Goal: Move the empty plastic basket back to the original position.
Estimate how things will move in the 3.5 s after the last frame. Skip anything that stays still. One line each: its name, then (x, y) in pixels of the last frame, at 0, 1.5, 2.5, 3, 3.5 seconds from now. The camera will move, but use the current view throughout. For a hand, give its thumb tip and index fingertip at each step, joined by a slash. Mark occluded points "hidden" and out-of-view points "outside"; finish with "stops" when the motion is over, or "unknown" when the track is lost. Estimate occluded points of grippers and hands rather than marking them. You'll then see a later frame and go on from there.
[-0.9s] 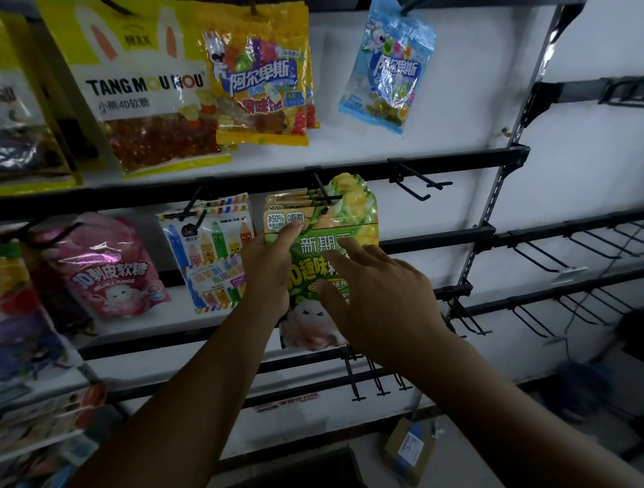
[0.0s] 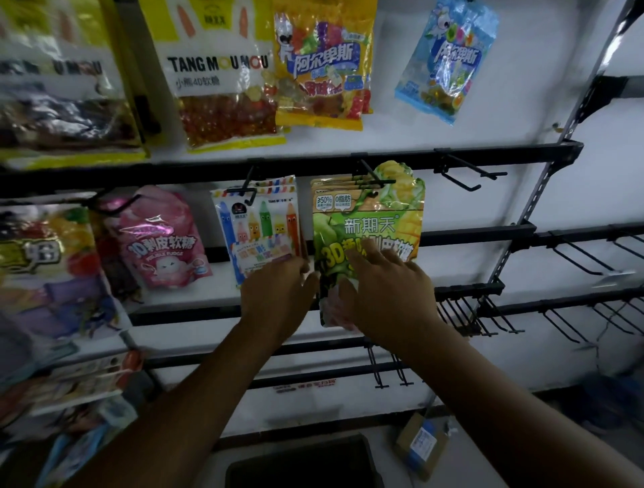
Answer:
translucent gray plastic basket: (302, 468) (302, 468) (302, 468) outside outside
left hand: (316, 268)/(307, 276) (253, 481)/(248, 464) outside outside outside
right hand: (340, 276)/(348, 252) (287, 485)/(297, 468) outside (362, 481)/(364, 480) (378, 486)/outside

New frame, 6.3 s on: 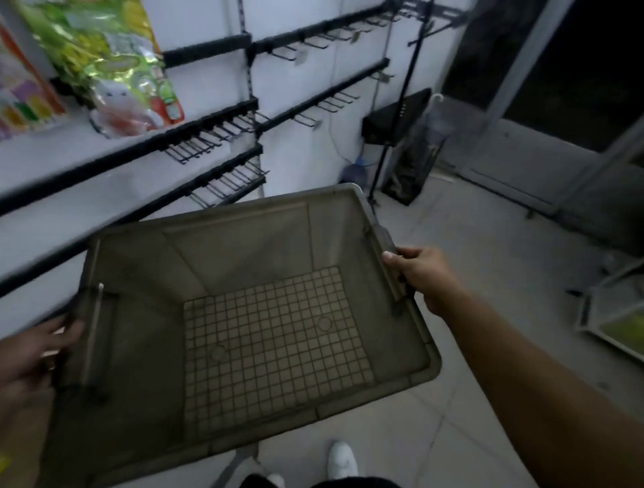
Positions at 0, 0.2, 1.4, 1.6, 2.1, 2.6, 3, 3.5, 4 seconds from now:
translucent gray plastic basket: (247, 340) (271, 331) outside outside outside outside outside outside outside
right hand: (382, 253)/(384, 249) (432, 279)/(435, 277) outside outside outside outside outside outside outside

